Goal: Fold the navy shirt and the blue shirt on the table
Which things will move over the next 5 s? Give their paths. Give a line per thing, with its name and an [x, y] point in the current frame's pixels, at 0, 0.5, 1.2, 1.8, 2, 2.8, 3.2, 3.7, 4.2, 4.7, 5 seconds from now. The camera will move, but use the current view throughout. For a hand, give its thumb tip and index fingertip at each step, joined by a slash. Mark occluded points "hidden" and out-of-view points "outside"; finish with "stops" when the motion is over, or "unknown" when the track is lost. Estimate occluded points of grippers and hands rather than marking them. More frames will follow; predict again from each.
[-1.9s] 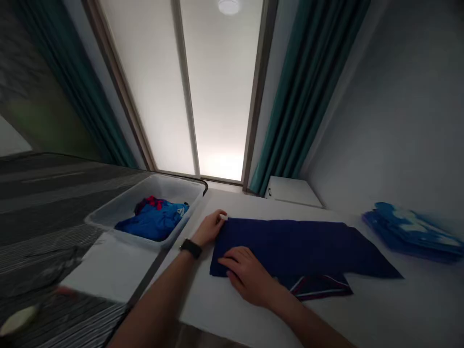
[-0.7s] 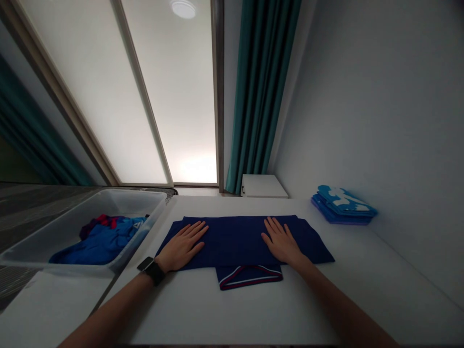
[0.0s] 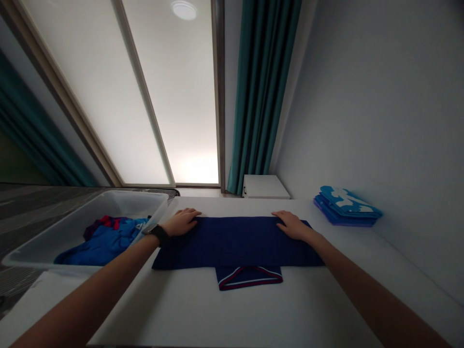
navy polo shirt: [241, 245] [241, 245] [244, 217] [242, 220] [241, 221] [241, 221] [241, 221] [240, 221] [240, 242] [240, 244] [242, 246]
left hand: [196, 221]/[202, 214] [189, 225]/[190, 224] [196, 200]/[195, 199] [180, 238]/[187, 234] [180, 238]/[186, 235] [181, 238]/[186, 236] [180, 239]/[186, 235] [179, 240]/[186, 236] [171, 279]/[182, 272] [169, 283]/[178, 277] [171, 283]/[180, 278]
right hand: [279, 224]/[271, 214] [289, 226]/[286, 225] [291, 200]/[289, 199] [304, 238]/[297, 235] [305, 239]/[298, 235] [306, 239]/[298, 235] [277, 240]/[267, 232] [235, 237]/[231, 238] [244, 260]/[237, 265] [245, 232]/[240, 223] [249, 234]/[246, 221]

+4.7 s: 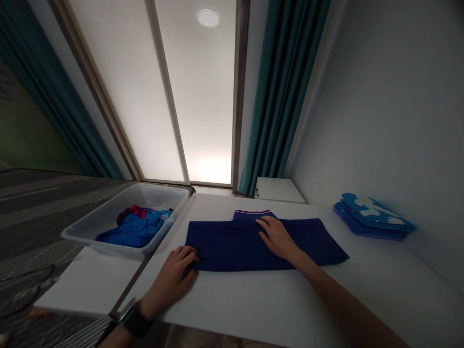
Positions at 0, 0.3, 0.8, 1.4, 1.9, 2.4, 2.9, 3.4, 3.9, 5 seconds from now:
navy polo shirt: [257, 243] [259, 244] [266, 251] [266, 251] [267, 248] stops
left hand: [191, 270]/[198, 266] [192, 270]/[200, 267] [196, 256]/[204, 253] [189, 272]/[197, 273] [191, 276]/[205, 268] [210, 251]/[210, 232] [211, 257]/[206, 235] [210, 256]/[209, 237] [202, 254]/[207, 245] [204, 254]/[207, 244]
right hand: [262, 232]/[256, 222] [265, 234]/[262, 222] [265, 234]/[262, 223] [204, 237]/[206, 235] [208, 227]/[209, 226] [209, 226]/[210, 225] [203, 226]/[206, 227] [205, 222]/[207, 224] [205, 224]/[207, 224] [208, 225]/[211, 225]

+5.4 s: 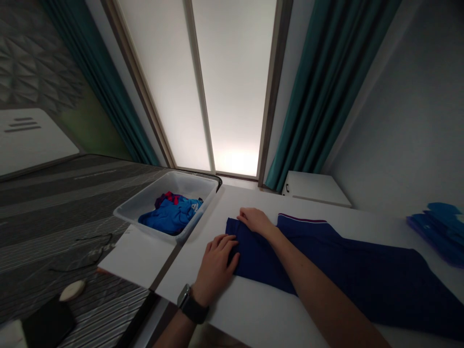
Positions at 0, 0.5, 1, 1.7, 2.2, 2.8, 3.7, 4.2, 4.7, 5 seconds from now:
navy polo shirt: [311, 259] [311, 258] [309, 262] [307, 260] [306, 260] [311, 261] [310, 265] [302, 265] [299, 262] [297, 261]
left hand: [236, 254]/[239, 246] [235, 253]/[243, 242] [236, 254]/[243, 245] [237, 254]/[242, 243] [236, 253]/[242, 242] [233, 247]/[239, 236] [256, 254]/[258, 233] [258, 251]/[257, 233] [348, 275]/[345, 268] [335, 266]/[338, 264]
right hand: [239, 217]/[241, 218] [241, 212]/[240, 213] [267, 213]/[263, 215] [270, 219]/[274, 219] [272, 219]/[267, 212] [259, 248]/[253, 230] [283, 258]/[274, 240] [307, 243]/[296, 230] [328, 238]/[332, 241] [328, 227]/[326, 227]

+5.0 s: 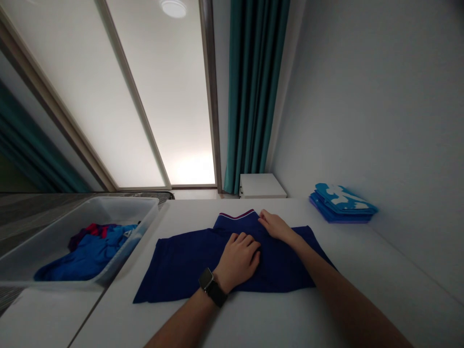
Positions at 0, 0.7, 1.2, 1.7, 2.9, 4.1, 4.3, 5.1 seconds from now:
navy polo shirt: [236, 258] [234, 257] [234, 258] [230, 258] [225, 259] [222, 257] stops
left hand: [258, 252]/[262, 249] [257, 260]/[262, 250] [251, 260]/[258, 251] [241, 261]/[249, 254] [269, 229]/[266, 228] [266, 228]/[267, 227] [266, 227]/[266, 226] [265, 225]/[264, 224]
right hand: [260, 220]/[259, 220] [276, 224]/[273, 226] [286, 233]/[283, 233] [286, 236]/[286, 239] [297, 230]/[293, 225] [306, 254]/[304, 246] [311, 260]/[304, 249] [303, 235]/[297, 232]

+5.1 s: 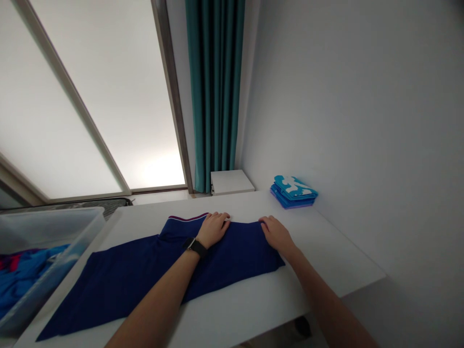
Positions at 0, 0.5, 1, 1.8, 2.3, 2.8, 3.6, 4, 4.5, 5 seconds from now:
left hand: [230, 221]/[230, 220] [262, 247]/[260, 230] [265, 258]/[259, 235] [265, 259]/[255, 236] [265, 258]/[254, 235] [260, 248]/[255, 237] [258, 221]/[254, 221] [256, 219]/[253, 219] [265, 270]/[265, 248] [253, 258]/[248, 240]
right hand: [263, 225]/[259, 223] [260, 227]/[256, 225] [261, 223]/[257, 221] [263, 222]/[260, 217] [267, 221]/[263, 218] [273, 257]/[267, 255] [276, 257]/[263, 245] [275, 265]/[266, 247] [284, 253]/[277, 237] [258, 241]/[252, 227]

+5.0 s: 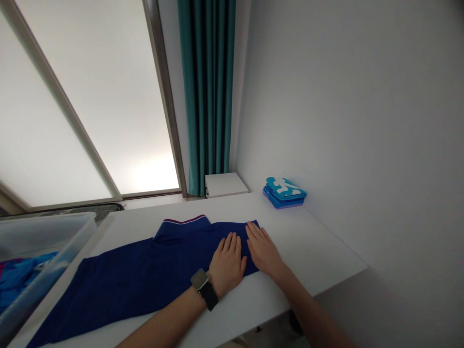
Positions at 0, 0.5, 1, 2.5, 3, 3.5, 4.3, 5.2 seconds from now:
navy polo shirt: [178, 266] [181, 266] [188, 261] [188, 261] [188, 261] [193, 261] stops
left hand: [246, 256]/[242, 240] [247, 259]/[240, 239] [172, 242]/[176, 230] [138, 239]/[141, 238] [177, 270]/[187, 243] [180, 260]/[189, 241] [176, 231]/[176, 221] [162, 234]/[167, 236]
right hand: [251, 241]/[245, 228] [247, 240]/[246, 226] [234, 232]/[233, 220] [219, 224]/[216, 220] [219, 227]/[216, 220] [225, 228]/[223, 219] [208, 223]/[214, 225] [219, 236]/[213, 229]

